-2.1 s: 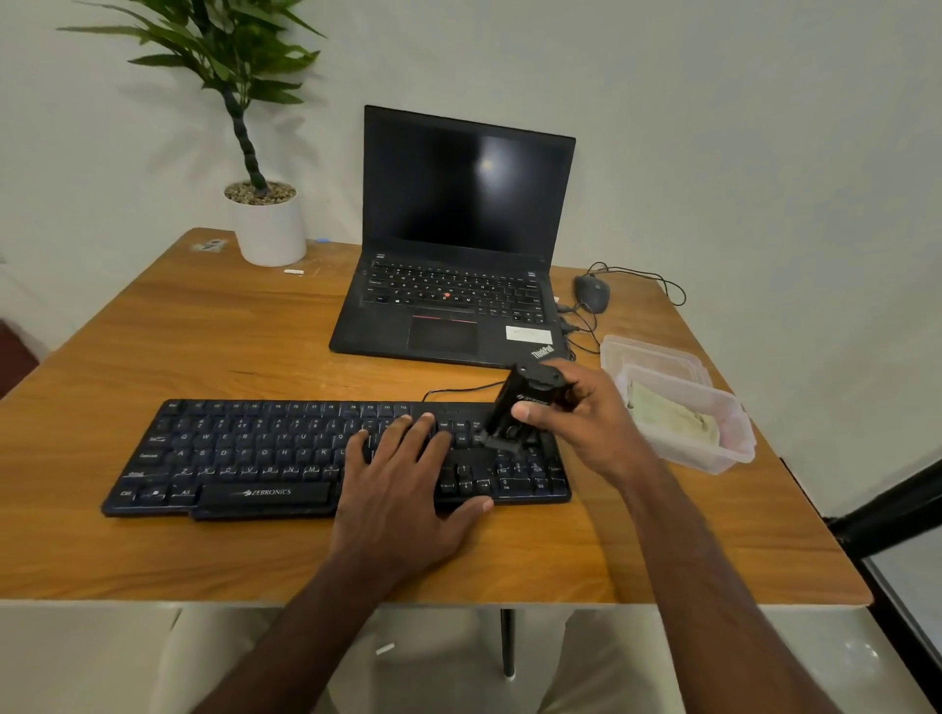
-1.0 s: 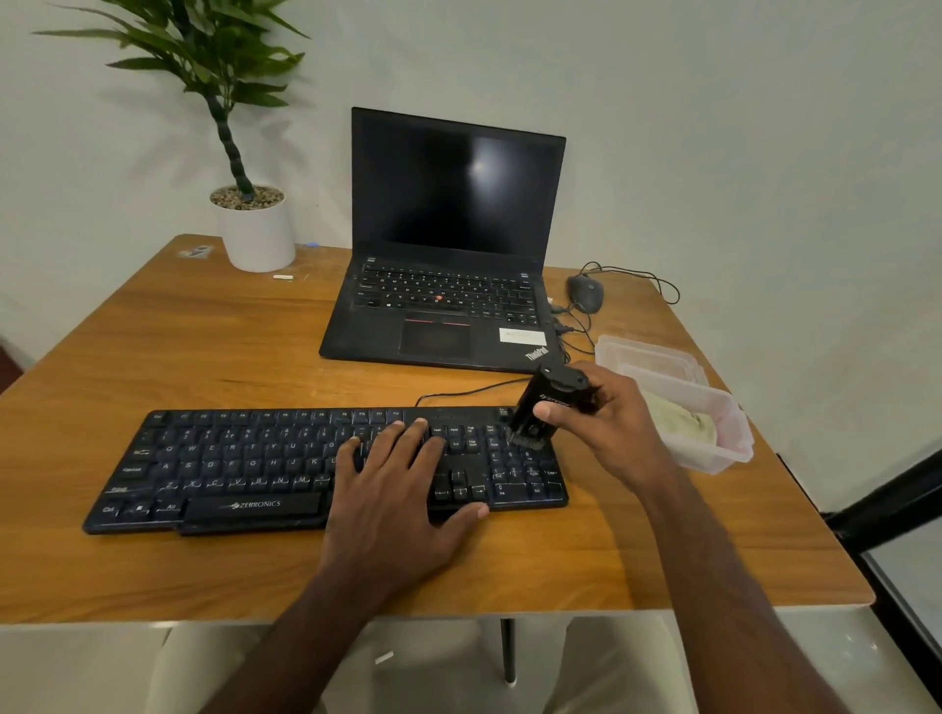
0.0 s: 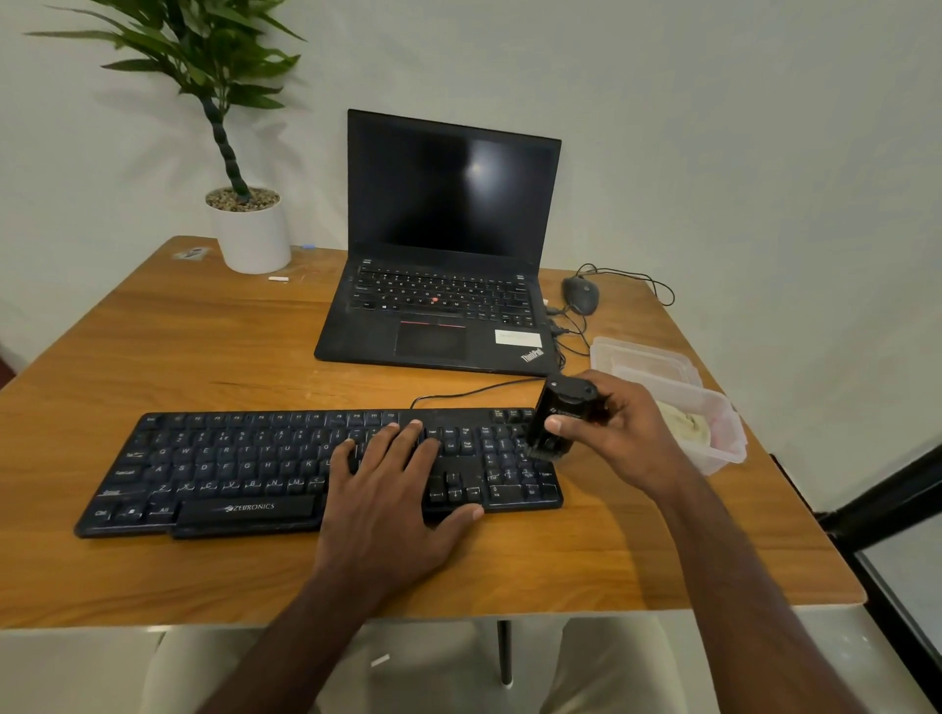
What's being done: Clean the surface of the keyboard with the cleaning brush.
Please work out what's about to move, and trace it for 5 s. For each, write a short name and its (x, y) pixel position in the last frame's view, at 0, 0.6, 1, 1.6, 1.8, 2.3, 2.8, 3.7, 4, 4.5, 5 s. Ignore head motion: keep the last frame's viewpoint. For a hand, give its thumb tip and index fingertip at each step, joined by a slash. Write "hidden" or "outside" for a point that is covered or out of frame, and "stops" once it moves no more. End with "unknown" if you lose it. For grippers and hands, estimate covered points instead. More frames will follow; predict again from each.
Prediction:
black cleaning brush: (559, 414) (448, 408) (304, 408) (65, 466) (108, 465) (121, 461) (157, 454) (289, 432) (239, 449) (274, 437) (378, 429)
black external keyboard: (327, 468) (332, 465) (341, 470) (331, 484) (340, 483) (348, 483) (344, 478) (357, 472) stops
left hand: (482, 501)/(432, 451) (335, 490)/(290, 426) (155, 545)/(151, 424) (130, 554)/(140, 449) (132, 551)/(140, 442) (130, 543)/(137, 437) (126, 547)/(133, 431) (135, 540)/(136, 431) (127, 545)/(135, 431) (136, 542)/(136, 429) (135, 544)/(139, 429)
right hand: (553, 421)/(552, 398) (438, 415)/(443, 382) (294, 415)/(298, 386) (41, 482)/(50, 446) (84, 479)/(96, 451) (100, 476)/(109, 450) (137, 471)/(142, 445) (265, 439)/(275, 420) (222, 458)/(227, 437) (250, 445)/(268, 423) (355, 432)/(366, 408)

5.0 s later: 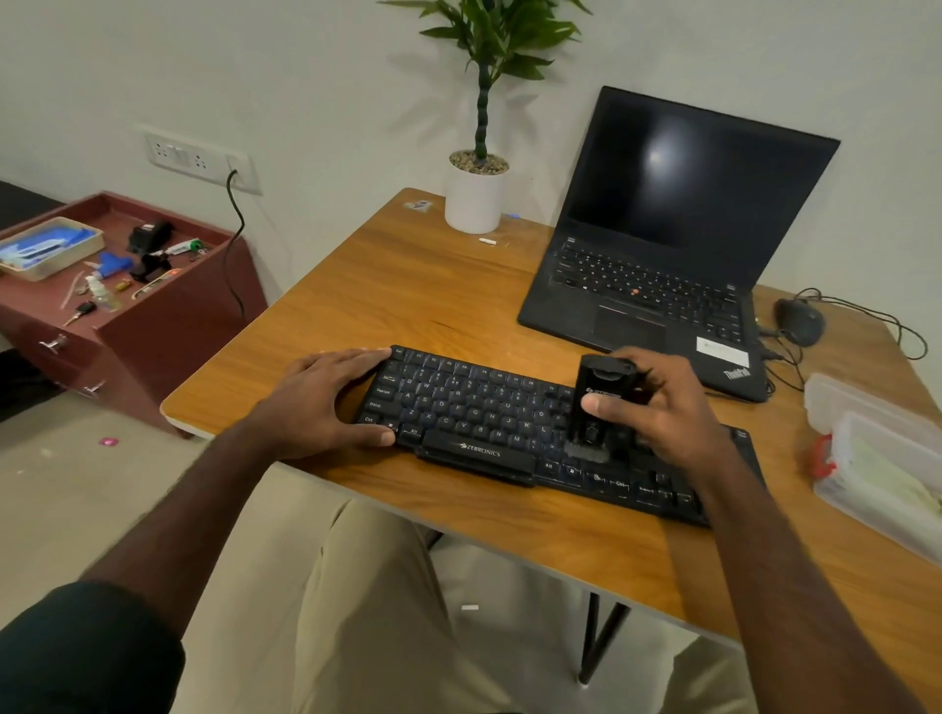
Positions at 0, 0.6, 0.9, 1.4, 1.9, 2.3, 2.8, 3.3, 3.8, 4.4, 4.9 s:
black cleaning brush: (601, 403) (629, 402) (574, 409) (614, 405) (668, 417) (665, 426) (705, 422) (678, 432) (724, 437) (713, 436) (709, 419)
left hand: (391, 438)/(387, 346) (394, 432)/(386, 347) (549, 484)/(522, 402) (558, 477)/(533, 410) (559, 475)/(534, 407) stops
right hand: (581, 400)/(589, 381) (610, 403)/(618, 384) (561, 408)/(565, 390) (598, 410)/(602, 383) (652, 418)/(652, 391) (654, 430)/(650, 403) (694, 425)/(699, 397) (665, 442)/(667, 411) (710, 433)/(727, 410) (694, 438)/(713, 411) (693, 414)/(720, 395)

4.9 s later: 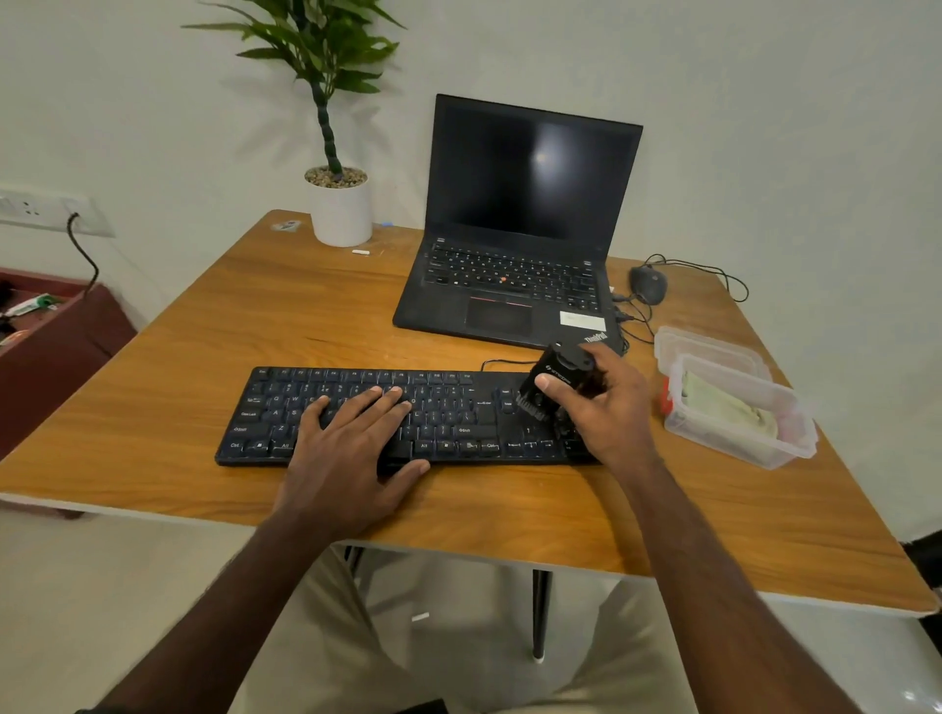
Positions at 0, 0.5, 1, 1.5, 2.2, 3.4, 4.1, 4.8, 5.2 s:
black cleaning brush: (553, 381) (549, 370) (528, 386) (587, 388) (590, 399) (585, 397) (587, 392) (340, 386) (228, 421)
black external keyboard: (424, 417) (425, 416) (412, 416) (405, 416) (405, 416) (405, 415) (404, 413) (443, 427) (427, 429)
left hand: (426, 459)/(405, 401) (423, 458)/(404, 400) (516, 467)/(476, 406) (524, 459)/(491, 408) (522, 459)/(493, 421) (521, 457)/(495, 416) (508, 463)/(476, 411) (261, 479)/(256, 385) (249, 493)/(273, 401)
right hand: (541, 380)/(558, 358) (536, 373)/(549, 350) (516, 393)/(525, 364) (572, 395)/(578, 374) (581, 404)/(581, 379) (572, 403)/(576, 378) (579, 395)/(584, 375) (325, 392)/(335, 371) (206, 429)/(216, 400)

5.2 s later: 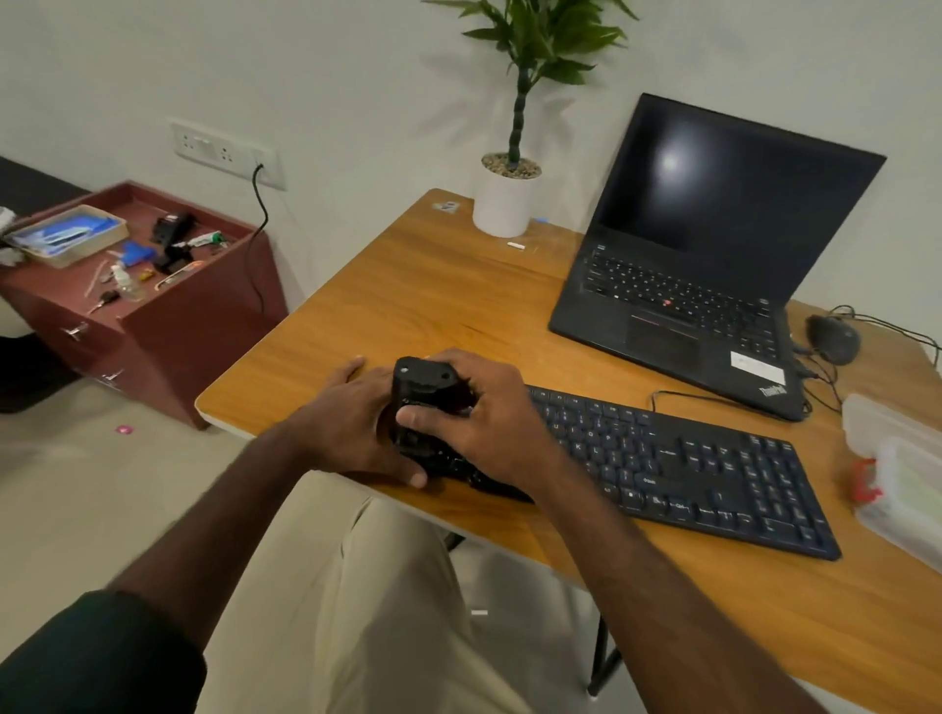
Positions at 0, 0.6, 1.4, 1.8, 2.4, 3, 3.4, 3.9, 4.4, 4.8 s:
black cleaning brush: (424, 403) (424, 403) (501, 430) (508, 432) (513, 435) (551, 443) (702, 451) (692, 471) (688, 454) (729, 478)
black external keyboard: (601, 455) (602, 454) (611, 455) (614, 457) (615, 457) (615, 456) (625, 459) (614, 454) stops
left hand: (425, 476)/(439, 384) (428, 472)/(438, 375) (430, 463)/(432, 353) (430, 454)/(429, 353) (431, 453)/(430, 354) (432, 455)/(431, 356) (496, 456)/(461, 348) (588, 495)/(536, 403) (584, 484)/(536, 404) (585, 485)/(536, 406)
right hand: (407, 407)/(415, 379) (408, 411)/(417, 387) (485, 435)/(487, 410) (491, 439)/(496, 414) (497, 441)/(503, 416) (534, 449)/(540, 424) (693, 448)/(690, 423) (680, 474)/(679, 442) (677, 454)/(678, 432) (714, 479)/(717, 453)

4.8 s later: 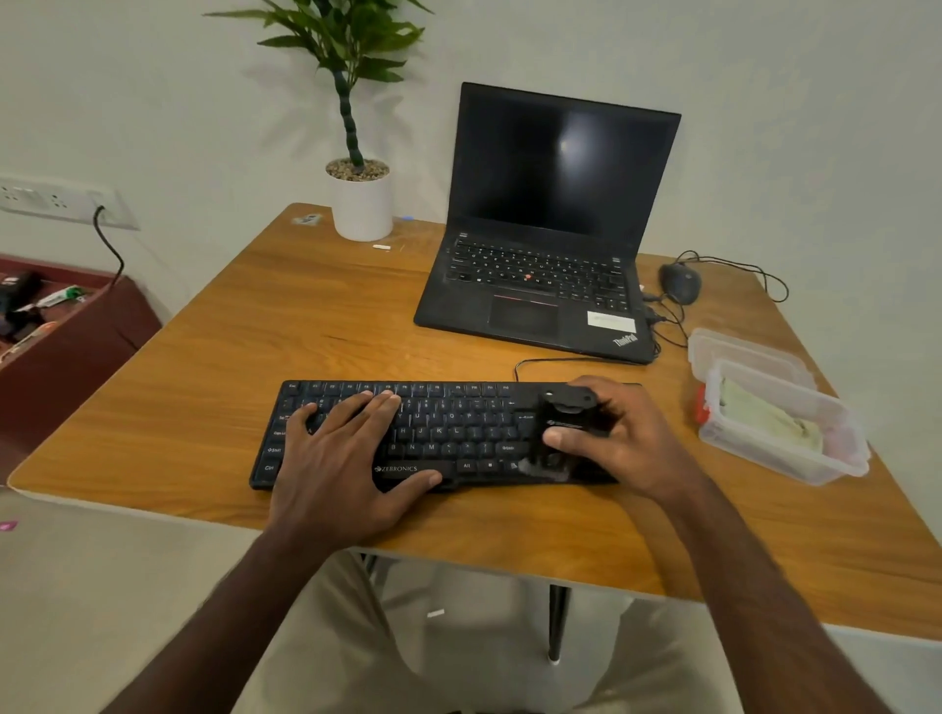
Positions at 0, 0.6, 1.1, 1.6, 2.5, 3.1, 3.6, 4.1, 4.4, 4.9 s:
black cleaning brush: (559, 430) (477, 418) (621, 416) (569, 423) (638, 411) (696, 418) (709, 423) (703, 434) (711, 434) (707, 417)
black external keyboard: (465, 433) (466, 433) (460, 427) (446, 426) (452, 426) (452, 426) stops
left hand: (438, 468)/(392, 402) (436, 468)/(392, 402) (424, 463)/(381, 394) (517, 458)/(469, 406) stops
right hand: (546, 434)/(548, 409) (463, 429)/(470, 407) (611, 418)/(611, 391) (557, 423)/(561, 395) (628, 411)/(625, 383) (682, 417)/(687, 396) (691, 423)/(705, 403) (696, 431)/(712, 411) (700, 425)/(720, 408) (702, 403)/(725, 393)

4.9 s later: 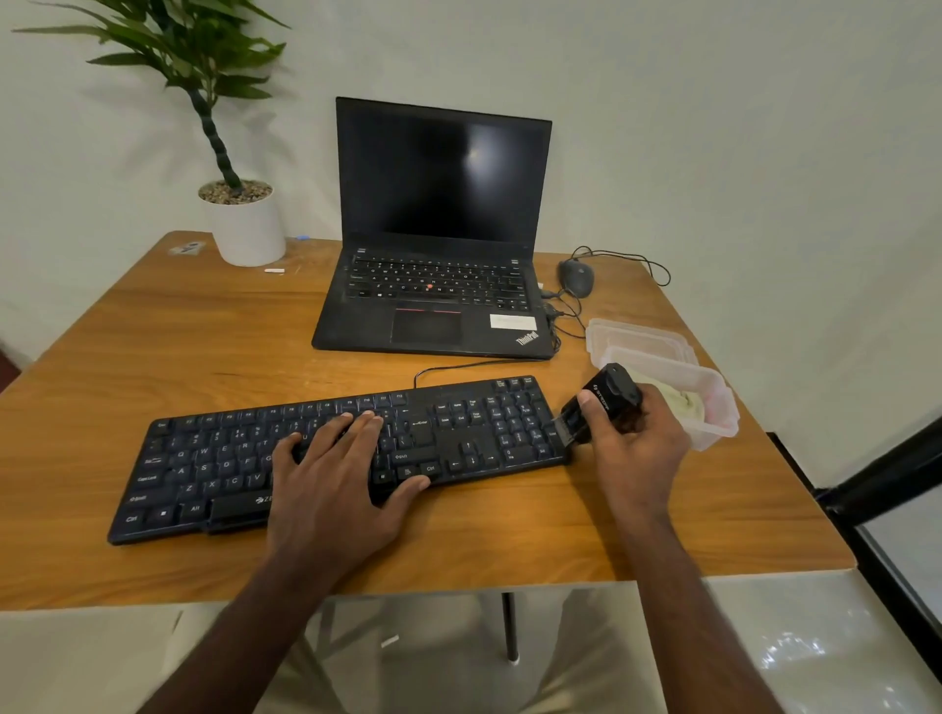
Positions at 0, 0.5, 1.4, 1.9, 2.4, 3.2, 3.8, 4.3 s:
black cleaning brush: (596, 405) (590, 399) (533, 334) (574, 347) (476, 348) (494, 389) (551, 389) (484, 406)
black external keyboard: (346, 452) (347, 451) (336, 445) (334, 447) stops
left hand: (425, 474)/(371, 428) (424, 474)/(371, 428) (410, 470)/(368, 426) (411, 469)/(368, 426) (401, 453)/(369, 418) stops
right hand: (589, 392)/(609, 380) (579, 386)/(600, 376) (518, 325)/(539, 313) (565, 331)/(581, 327) (454, 341)/(478, 334) (472, 389)/(493, 378) (535, 384)/(549, 373) (471, 405)/(485, 381)

